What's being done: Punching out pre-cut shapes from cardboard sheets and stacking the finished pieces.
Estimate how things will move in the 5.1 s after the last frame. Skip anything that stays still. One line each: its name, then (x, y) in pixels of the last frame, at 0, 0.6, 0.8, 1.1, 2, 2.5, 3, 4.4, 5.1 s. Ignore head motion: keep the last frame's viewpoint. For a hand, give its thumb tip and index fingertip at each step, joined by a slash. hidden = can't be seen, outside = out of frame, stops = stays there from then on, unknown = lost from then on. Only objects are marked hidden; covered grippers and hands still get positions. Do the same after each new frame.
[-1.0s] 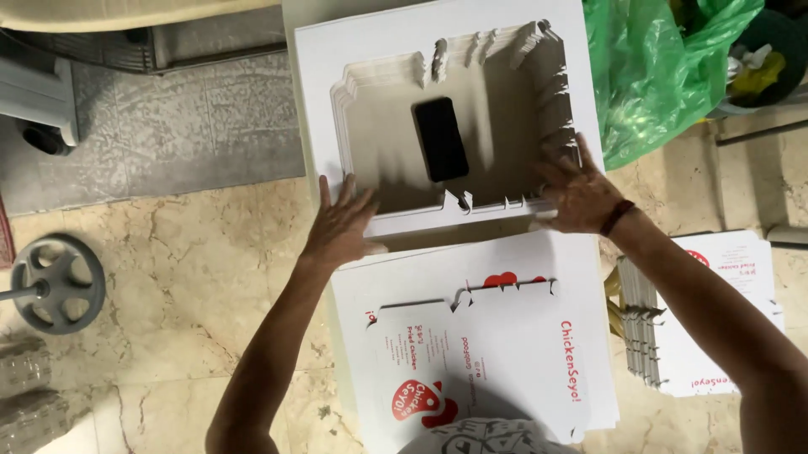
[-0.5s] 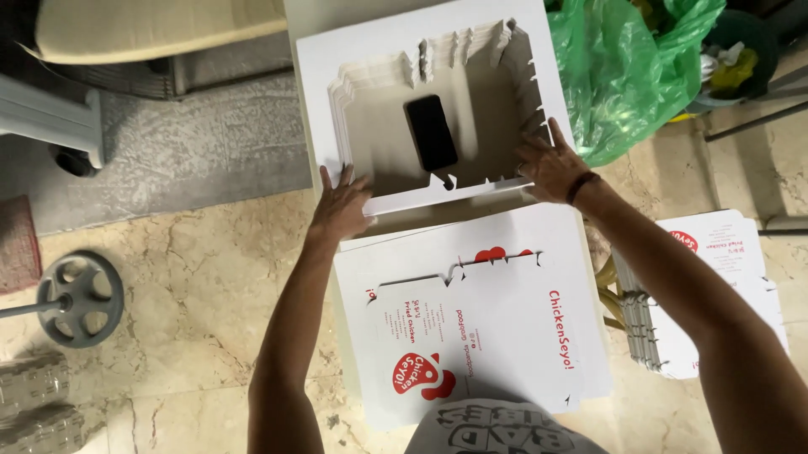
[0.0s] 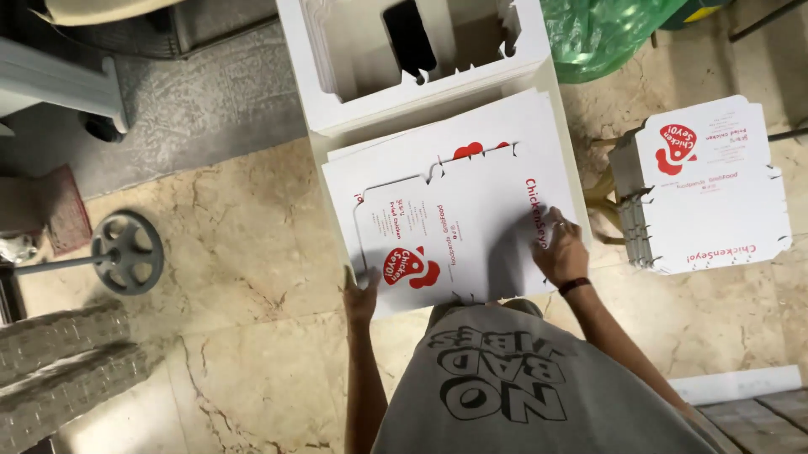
die-cut printed box blank: (454, 230) (432, 247) (530, 214) (675, 213) (710, 181) stops
left hand: (380, 269)/(340, 261) (342, 283)/(340, 261) (430, 214)/(430, 182) (600, 148)/(619, 120) (631, 239)/(652, 219) (381, 233)/(343, 233) (365, 237)/(341, 228) (353, 157)/(348, 146) (361, 158)/(351, 145)
right hand: (534, 241)/(547, 215) (521, 248)/(526, 251) (629, 263)/(643, 250) (750, 299)/(764, 296) (701, 260)/(703, 268) (613, 200)/(615, 193) (557, 248)/(575, 224) (564, 246)/(582, 234) (562, 239)/(583, 235)

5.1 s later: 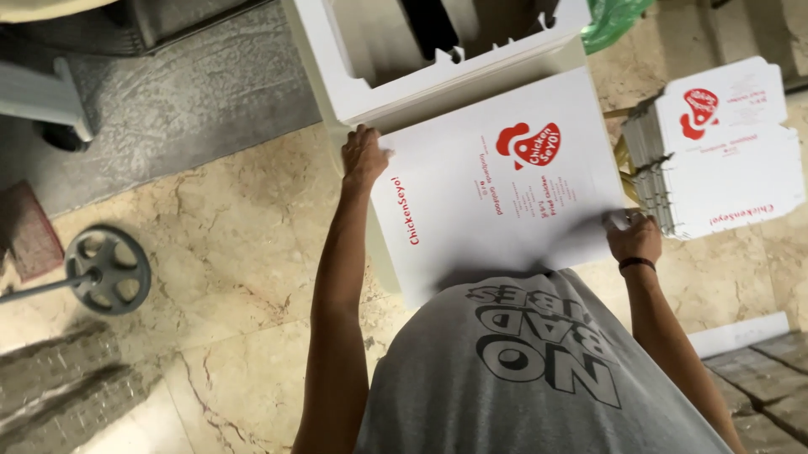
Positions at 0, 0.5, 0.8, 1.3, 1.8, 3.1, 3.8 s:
rectangular printed cardboard sheet: (495, 187) (498, 187) (495, 188) (488, 185) (484, 206) (495, 224) (490, 213)
left hand: (392, 150)/(379, 138) (383, 149)/(378, 131) (384, 147)/(381, 140) (375, 183)/(371, 180) (410, 314)/(398, 288) (602, 233)/(552, 185) (573, 230)/(572, 168)
right hand: (606, 218)/(625, 213) (603, 216)/(625, 214) (603, 217)/(626, 213) (603, 217)/(621, 212) (613, 227)/(621, 210) (618, 255)/(613, 259) (628, 175)/(613, 180)

